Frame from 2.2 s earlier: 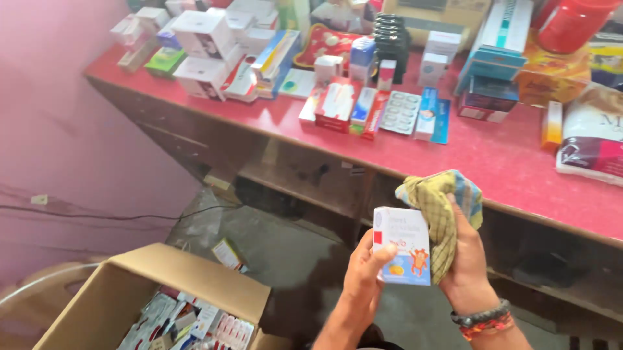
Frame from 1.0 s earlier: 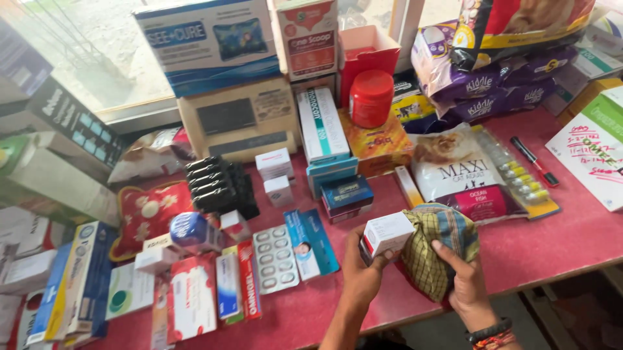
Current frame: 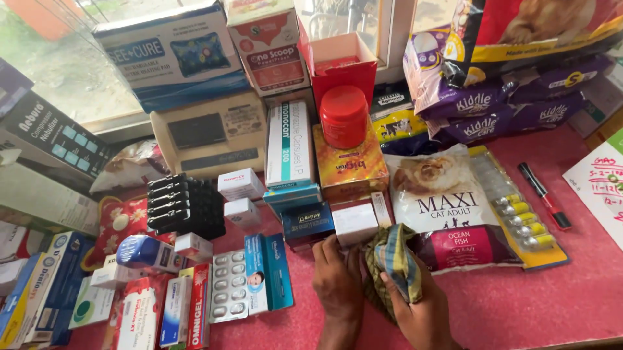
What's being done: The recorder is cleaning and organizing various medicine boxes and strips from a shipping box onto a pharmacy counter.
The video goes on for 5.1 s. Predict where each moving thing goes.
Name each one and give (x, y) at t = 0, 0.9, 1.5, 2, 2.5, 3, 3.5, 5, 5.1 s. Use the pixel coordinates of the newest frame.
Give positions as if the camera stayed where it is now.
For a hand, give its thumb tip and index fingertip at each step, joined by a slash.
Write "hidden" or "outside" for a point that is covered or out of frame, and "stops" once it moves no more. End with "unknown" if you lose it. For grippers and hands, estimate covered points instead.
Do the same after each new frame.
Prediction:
yellow checked cloth: (391, 264) (368, 256) (366, 246) (376, 252) (360, 272) outside outside outside outside
white medicine box with orange cartoon: (355, 226) (353, 205) stops
left hand: (356, 247)/(337, 239) (334, 247)/(337, 248) (341, 246)/(341, 247) (339, 249)/(342, 248) (336, 264)/(332, 269) outside/(301, 342) outside outside outside
right hand: (386, 276)/(397, 249) (373, 260)/(381, 227) (378, 268)/(378, 229) (379, 261)/(381, 234) (364, 273)/(364, 245) (374, 347)/(385, 317) outside outside outside

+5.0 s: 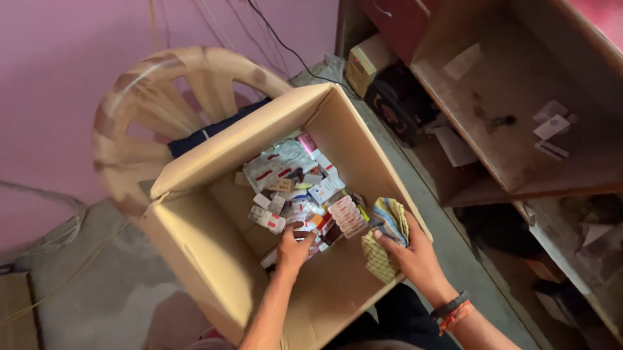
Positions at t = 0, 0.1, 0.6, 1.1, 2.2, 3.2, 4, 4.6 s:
yellow checked cloth: (386, 236) (380, 233) (356, 207) (352, 206) outside outside outside outside
white Clavam box with blue top: (327, 189) (327, 189) (327, 189) (312, 177) (600, 207) outside outside outside
left hand: (313, 234)/(305, 226) (312, 226)/(304, 220) (306, 187)/(278, 188) (308, 186)/(291, 184) (560, 245)/(557, 216) outside outside outside
right hand: (377, 235)/(384, 216) (372, 229)/(379, 209) (349, 208)/(356, 192) (344, 206)/(353, 193) outside outside outside outside

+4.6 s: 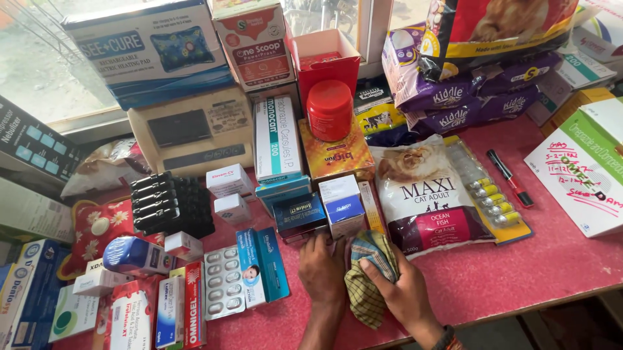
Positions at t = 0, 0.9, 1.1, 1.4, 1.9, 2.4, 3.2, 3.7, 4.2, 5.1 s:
yellow checked cloth: (370, 274) (363, 274) (362, 273) (362, 280) (362, 287) outside outside outside outside outside
left hand: (345, 238)/(329, 238) (345, 231)/(334, 249) (345, 234)/(333, 251) (340, 250)/(329, 267) (333, 288)/(324, 300) outside outside outside outside outside
right hand: (366, 262)/(370, 244) (361, 258)/(364, 242) (359, 259)/(364, 242) (359, 267)/(364, 248) (357, 275)/(367, 253) outside/(350, 323) outside outside outside outside

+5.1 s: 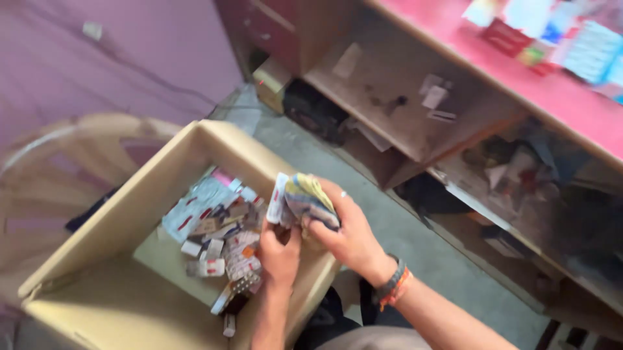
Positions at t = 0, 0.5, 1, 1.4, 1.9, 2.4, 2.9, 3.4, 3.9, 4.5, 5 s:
yellow checked cloth: (311, 202) (621, 153) outside outside outside outside outside outside outside outside outside
black ampoule strip with pink backing: (280, 201) (558, 188) outside outside outside outside outside outside outside stops
left hand: (298, 224)/(287, 202) (538, 207)/(521, 154) (614, 173)/(591, 137) outside outside outside outside outside outside outside (610, 8)/outside
right hand: (308, 222)/(310, 181) (614, 139)/outside outside outside outside outside outside outside outside outside outside

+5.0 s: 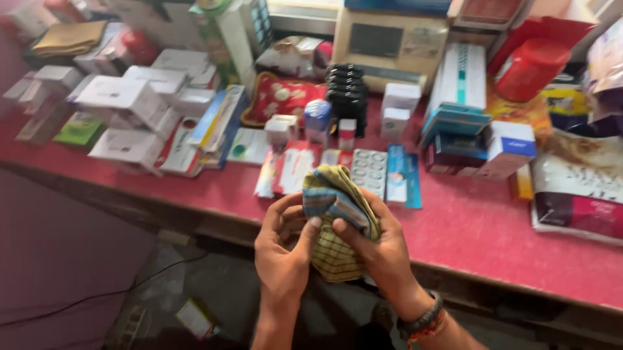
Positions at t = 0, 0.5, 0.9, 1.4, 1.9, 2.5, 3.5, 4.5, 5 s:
yellow checked cloth: (336, 220) outside outside outside outside outside outside (420, 331) (286, 220)
small white box with orange end: hidden hidden hidden hidden hidden outside outside (313, 307) (200, 208)
left hand: (318, 221)/(305, 197) outside/(193, 330) outside outside outside outside outside (322, 315)/(307, 299) (208, 217)/(192, 207)
right hand: (337, 223)/(345, 187) outside/(220, 311) outside outside outside outside outside (420, 329)/(413, 295) (282, 218)/(286, 199)

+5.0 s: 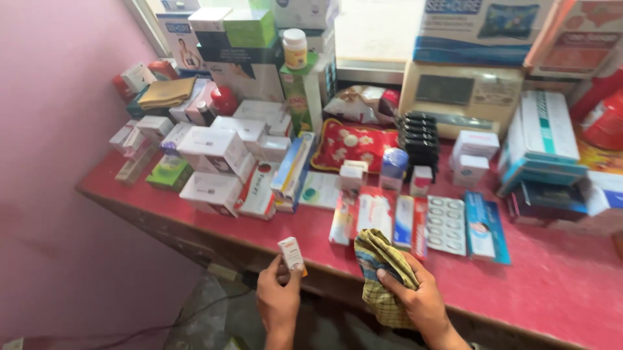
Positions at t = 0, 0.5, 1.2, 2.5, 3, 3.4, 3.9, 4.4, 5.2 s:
yellow checked cloth: (384, 275) (342, 243) (344, 250) outside outside outside outside outside (480, 327)
small white box with orange end: (293, 257) (317, 214) (330, 214) stops
white box with orange circle: hidden hidden hidden hidden hidden outside outside outside (451, 325)
left hand: (298, 266)/(280, 254) (316, 227)/(304, 212) (318, 242)/(297, 220) outside outside outside outside outside (419, 325)/(442, 312)
right hand: (380, 274)/(380, 253) (338, 243)/(342, 231) (341, 249)/(346, 233) outside outside outside outside outside (487, 322)/(464, 303)

